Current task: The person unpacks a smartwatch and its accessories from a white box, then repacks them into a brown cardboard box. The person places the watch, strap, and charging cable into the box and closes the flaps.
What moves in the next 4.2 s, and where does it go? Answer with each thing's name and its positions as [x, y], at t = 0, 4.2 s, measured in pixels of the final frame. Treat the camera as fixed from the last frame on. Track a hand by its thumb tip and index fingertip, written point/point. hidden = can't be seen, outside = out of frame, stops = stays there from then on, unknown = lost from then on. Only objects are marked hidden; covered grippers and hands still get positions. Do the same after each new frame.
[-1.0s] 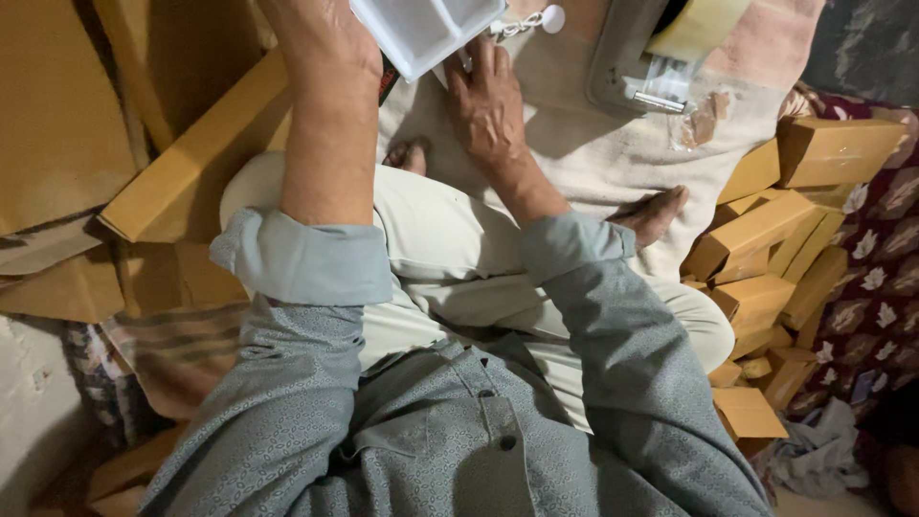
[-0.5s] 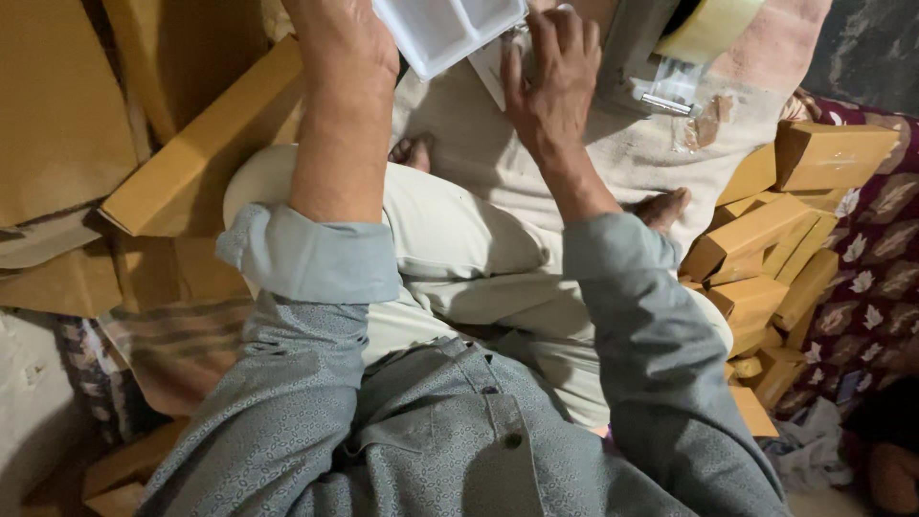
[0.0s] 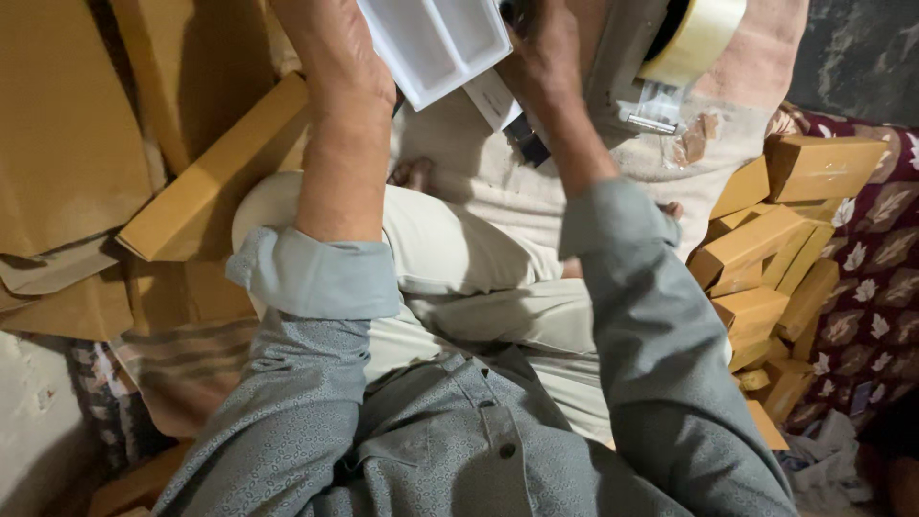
right hand: [501, 11]/outside [699, 110]/[636, 118]

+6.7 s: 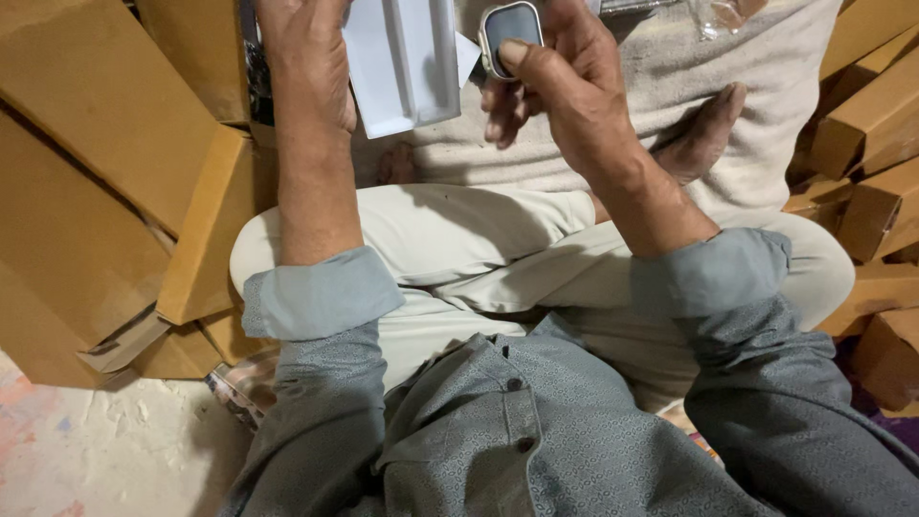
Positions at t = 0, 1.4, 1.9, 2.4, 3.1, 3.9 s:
white plastic tray: hidden [451, 79] [447, 68] [450, 81] [513, 90] [500, 84]
smartwatch body: [511, 37] [540, 20] outside [498, 12] [500, 3] outside
right hand: [520, 47]/[501, 25] [516, 55]/[530, 38] [563, 13]/outside [540, 21]/outside [524, 20]/[524, 39] [501, 38]/[507, 4]

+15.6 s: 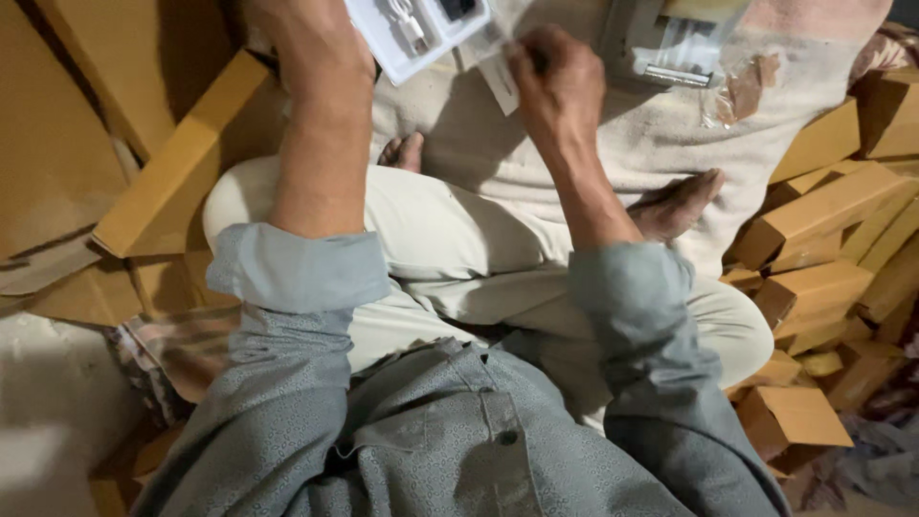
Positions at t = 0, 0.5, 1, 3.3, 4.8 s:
white plastic tray: hidden [501, 71] hidden [572, 71] hidden
black watch strap: hidden [530, 71] hidden [599, 95] hidden
white leaflet with QR codes: [495, 65] [583, 79] [564, 85] [578, 62] hidden
black ULTRA watch box: hidden [339, 55] [339, 55] [446, 58] [749, 115]
right hand: [516, 45]/[526, 35] [600, 96]/[593, 98] [585, 100]/[580, 99] [637, 57]/[615, 75] [659, 68]/[666, 24]

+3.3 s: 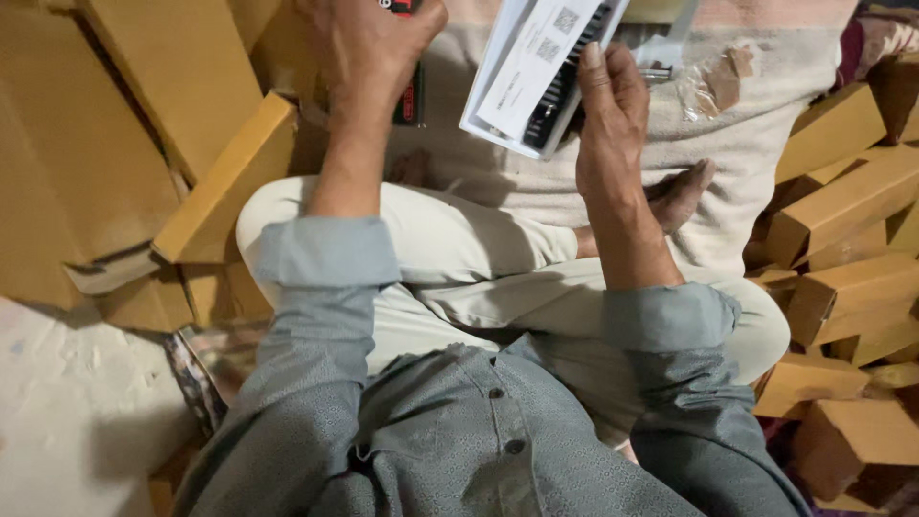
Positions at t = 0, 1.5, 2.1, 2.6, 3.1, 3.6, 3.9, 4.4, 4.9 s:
black ULTRA watch box: [404, 69] [601, 73] [500, 55] [494, 65] [496, 62] outside stops
brown cardboard box: [276, 40] [276, 40] [276, 40] [276, 40] [276, 40] outside outside [570, 105] [531, 123]
left hand: [435, 8]/outside [552, 118]/outside [516, 59]/outside [475, 62]/[439, 35] [480, 60]/[444, 35] outside outside [522, 63]/[509, 15] [513, 76]/[525, 44]
right hand: [593, 48]/[577, 68] [610, 55]/[614, 14] [516, 106]/[567, 64] [507, 126]/[549, 92] [499, 117]/[539, 98] [501, 112]/[550, 97] [509, 113]/[551, 100] [596, 48]/[645, 2] [609, 46]/[582, 71]

